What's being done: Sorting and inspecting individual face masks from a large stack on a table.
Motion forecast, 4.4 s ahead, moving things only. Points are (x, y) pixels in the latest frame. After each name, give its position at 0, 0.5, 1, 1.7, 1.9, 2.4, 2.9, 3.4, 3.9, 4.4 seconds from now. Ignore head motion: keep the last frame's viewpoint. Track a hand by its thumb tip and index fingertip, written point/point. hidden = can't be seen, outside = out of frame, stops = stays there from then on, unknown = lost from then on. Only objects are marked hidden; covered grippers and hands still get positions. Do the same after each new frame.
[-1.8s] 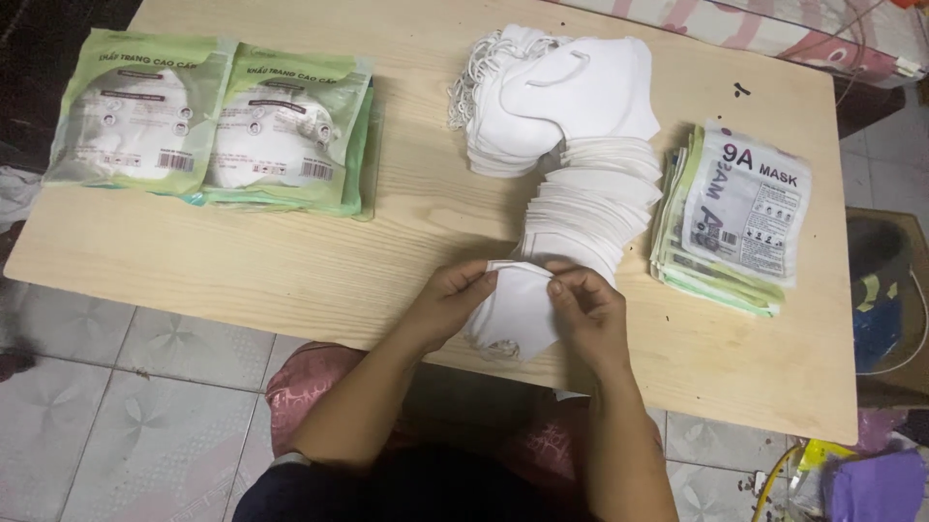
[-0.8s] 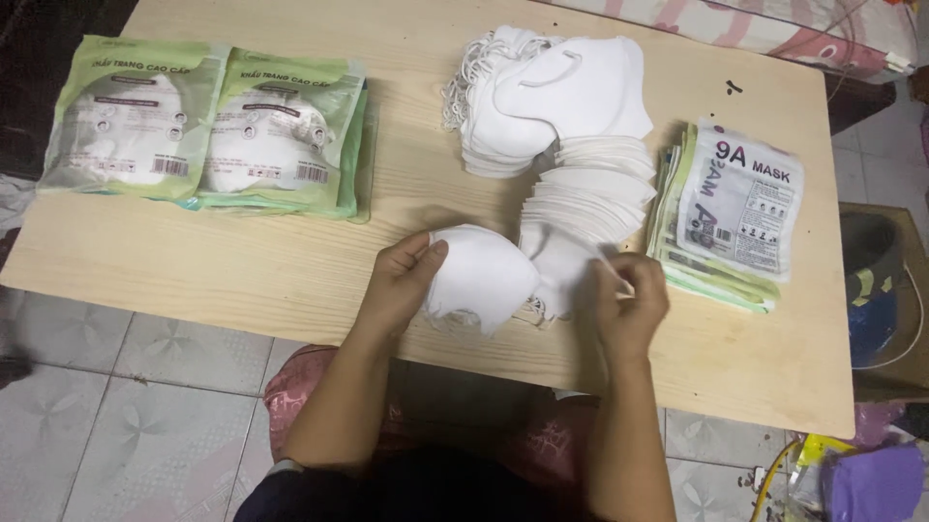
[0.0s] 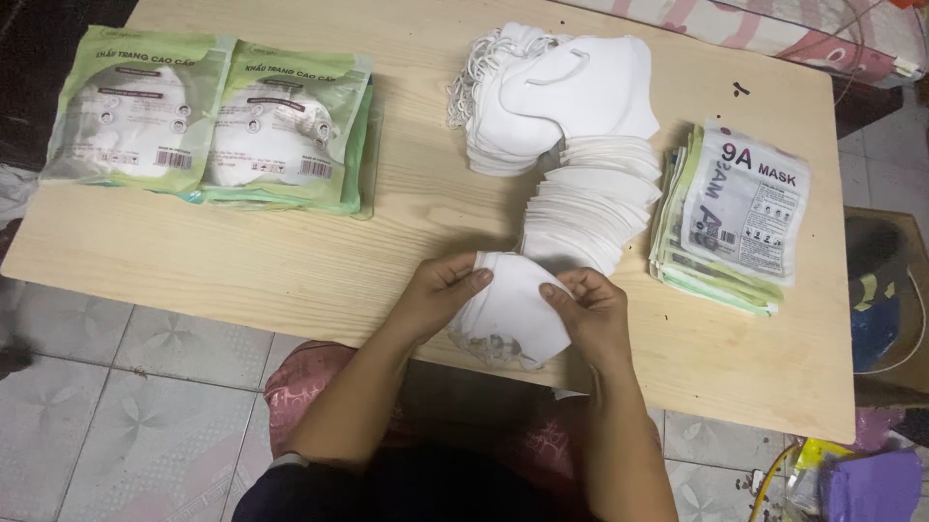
bunch of white face masks: (502, 304) (486, 267) (473, 258) (502, 305) (510, 309) (512, 300) (479, 263) (502, 285) (521, 301) (519, 302)
white folded face mask: hidden (562, 269) (594, 255) (528, 312) (524, 312) hidden hidden hidden hidden hidden
white folded face mask: hidden hidden hidden hidden hidden hidden (551, 278) (610, 284) (524, 309) hidden
left hand: (490, 275)/(502, 262) (450, 239)/(457, 227) (435, 234)/(439, 220) (496, 277)/(505, 265) (500, 285)/(508, 269) (496, 290)/(505, 269) (442, 244)/(459, 227) (481, 274)/(491, 261) (494, 276)/(506, 274) (494, 270)/(497, 291)
right hand: (545, 289)/(556, 284) (567, 272)/(585, 255) (631, 263)/(645, 268) (553, 291)/(561, 285) (548, 290)/(559, 284) (524, 300)/(537, 290) (568, 274)/(587, 257) (650, 274)/(662, 275) (543, 282)/(555, 274) (570, 252)/(583, 234)

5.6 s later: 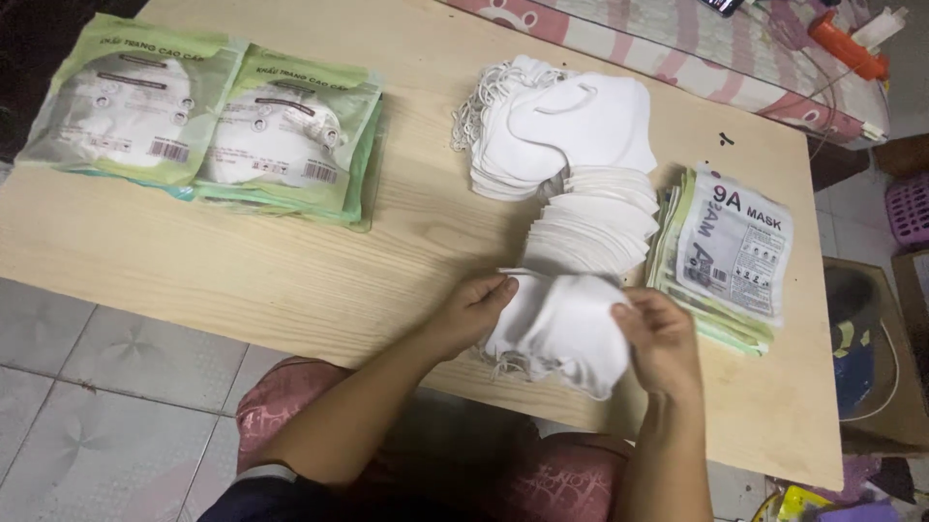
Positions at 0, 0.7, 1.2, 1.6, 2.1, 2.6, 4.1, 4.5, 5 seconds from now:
bunch of white face masks: (523, 316) (523, 319) (533, 322) (539, 346) (540, 344) (543, 347) (537, 309) (553, 319) (547, 319)
white folded face mask: hidden (569, 305) (544, 332) hidden hidden hidden hidden hidden hidden
white folded face mask: hidden hidden hidden (555, 270) (562, 270) (557, 271) (579, 330) (559, 324) (550, 323)
left hand: (509, 280)/(509, 306) (515, 280)/(517, 305) (527, 289)/(529, 307) (527, 307)/(525, 326) (523, 306)/(529, 320) (527, 313)/(532, 324) (545, 268)/(560, 270) (523, 279)/(544, 274) (534, 282)/(539, 309)
right hand: (610, 305)/(616, 295) (596, 289)/(598, 283) (563, 309)/(565, 305) (566, 283)/(592, 262) (595, 264)/(598, 269) (575, 279)/(594, 263) (611, 306)/(625, 291) (588, 302)/(592, 291) (574, 301)/(579, 290)

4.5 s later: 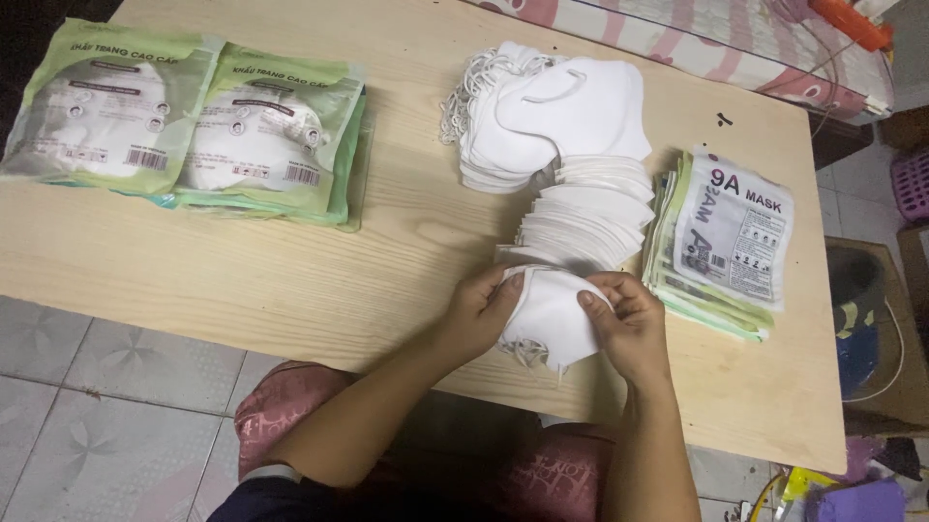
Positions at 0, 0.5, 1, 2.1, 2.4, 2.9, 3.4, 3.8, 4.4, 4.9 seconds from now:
bunch of white face masks: (549, 313) (542, 313) (534, 313) (470, 250) (466, 248) (494, 285) (515, 301) (462, 242) (494, 277) (516, 308)
white folded face mask: hidden hidden hidden (541, 289) (541, 288) (555, 309) (518, 303) hidden hidden hidden
white folded face mask: hidden hidden hidden hidden hidden hidden hidden (534, 291) (590, 303) (537, 309)
left hand: (516, 274)/(538, 268) (527, 277)/(533, 304) (510, 267)/(525, 279) (425, 218)/(439, 215) (421, 219)/(433, 215) (480, 254)/(491, 257) (495, 268)/(503, 270) (416, 216)/(426, 210) (464, 240)/(476, 242) (490, 262)/(508, 269)
right hand: (584, 294)/(589, 283) (570, 294)/(574, 282) (577, 295)/(584, 287) (558, 299)/(572, 279) (558, 295)/(570, 283) (565, 309)/(584, 294) (553, 292)/(563, 285) (556, 295)/(572, 273) (625, 287)/(635, 283) (560, 294)/(572, 287)

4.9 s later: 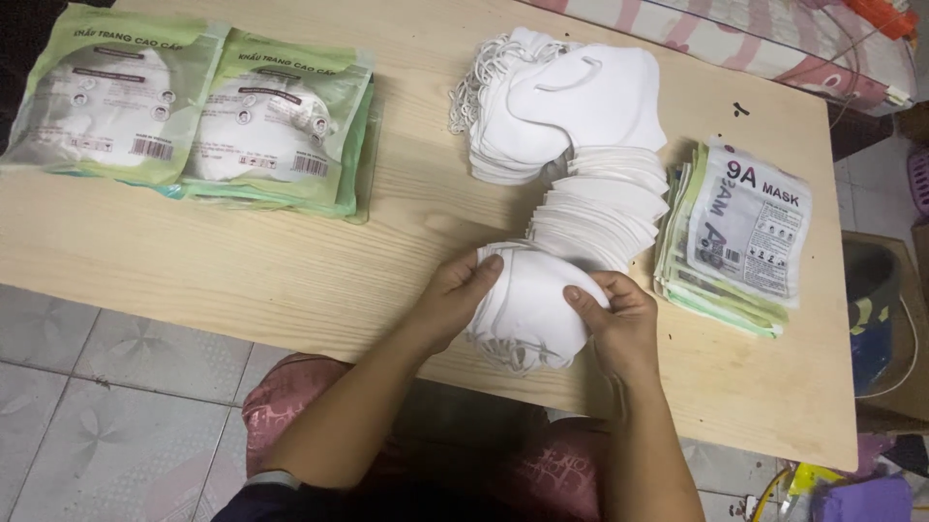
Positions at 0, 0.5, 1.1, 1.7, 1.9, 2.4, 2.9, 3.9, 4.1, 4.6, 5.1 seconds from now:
bunch of white face masks: (523, 302) (508, 285) (525, 300) (471, 237) (470, 237) (500, 275) (550, 314) (557, 306) (562, 302) (563, 301) (555, 301)
white folded face mask: hidden (590, 299) (531, 304) hidden hidden hidden hidden hidden hidden hidden hidden
white folded face mask: hidden hidden hidden (540, 284) (540, 284) (584, 256) (595, 266) (561, 309) hidden hidden hidden
white folded face mask: hidden hidden hidden hidden hidden hidden hidden hidden hidden (639, 259) (557, 300)
left hand: (497, 255)/(515, 262) (487, 254)/(499, 261) (509, 264)/(517, 266) (420, 206)/(425, 198) (418, 205)/(424, 198) (465, 239)/(466, 233) (524, 291)/(541, 292) (546, 274)/(562, 266) (546, 271)/(560, 264) (540, 263)/(555, 258) (516, 244)/(549, 261)
right hand: (568, 288)/(580, 280) (627, 280)/(632, 282) (562, 284)/(567, 284) (545, 300)/(568, 263) (546, 300)/(567, 260) (593, 270)/(616, 246) (608, 264)/(620, 256) (573, 284)/(586, 273) (595, 271)/(622, 250) (692, 283)/(708, 284) (597, 273)/(600, 272)

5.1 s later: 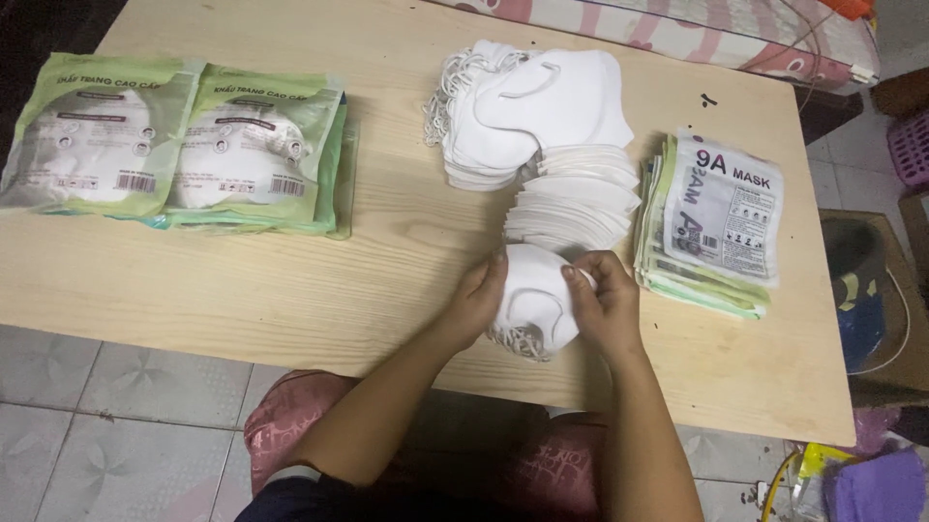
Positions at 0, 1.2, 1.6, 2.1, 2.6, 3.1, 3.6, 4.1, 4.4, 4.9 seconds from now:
bunch of white face masks: (536, 297) (527, 310) (455, 248) (469, 261) (500, 309) (474, 271) (458, 258) (460, 260) (461, 260) (472, 277)
white folded face mask: hidden hidden (523, 290) (549, 281) (519, 318) hidden hidden hidden hidden hidden
white folded face mask: hidden hidden hidden hidden hidden (529, 306) (530, 297) (540, 287) (542, 286) (567, 291)
left hand: (491, 245)/(527, 259) (518, 276)/(525, 296) (420, 217)/(432, 212) (428, 229)/(447, 220) (484, 265)/(495, 283) (448, 230)/(466, 250) (412, 226)/(429, 214) (417, 227)/(432, 216) (415, 226)/(430, 217) (437, 241)/(457, 245)
right hand: (574, 267)/(577, 266) (552, 279)/(556, 276) (533, 288)/(557, 256) (580, 265)/(593, 263) (539, 293)/(547, 285) (529, 283)/(554, 266) (559, 276)/(571, 270) (577, 267)/(588, 269) (578, 267)/(582, 263) (606, 273)/(609, 264)

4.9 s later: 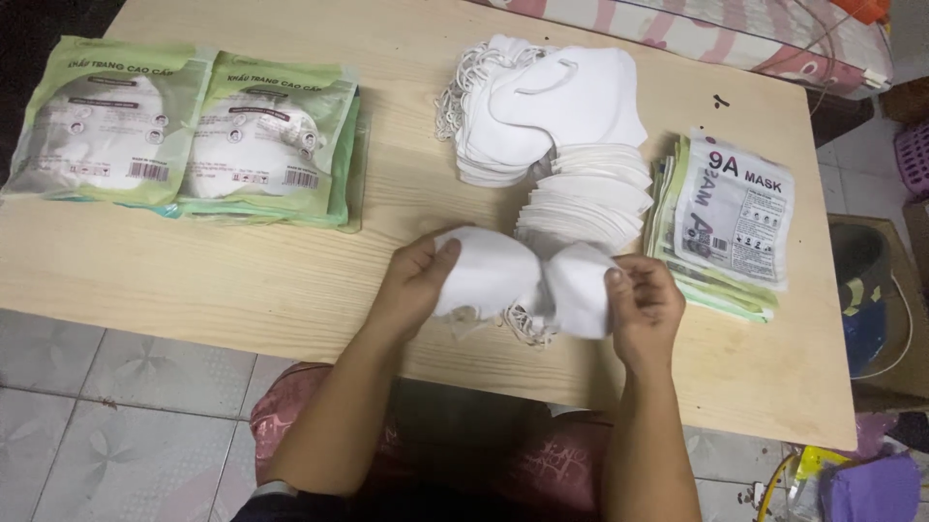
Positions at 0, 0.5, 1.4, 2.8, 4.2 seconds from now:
bunch of white face masks: (486, 273) (504, 307) (473, 262) (473, 259) (508, 314)
white folded face mask: (579, 289) (521, 316) hidden hidden hidden
white folded face mask: hidden hidden hidden (539, 289) (529, 322)
left hand: (452, 236)/(472, 240) (492, 268)/(503, 287) (436, 223)/(454, 228) (433, 226)/(447, 218) (492, 266)/(501, 288)
right hand: (619, 272)/(623, 263) (549, 286)/(552, 276) (585, 257)/(599, 263) (568, 279)/(585, 261) (553, 299)/(562, 285)

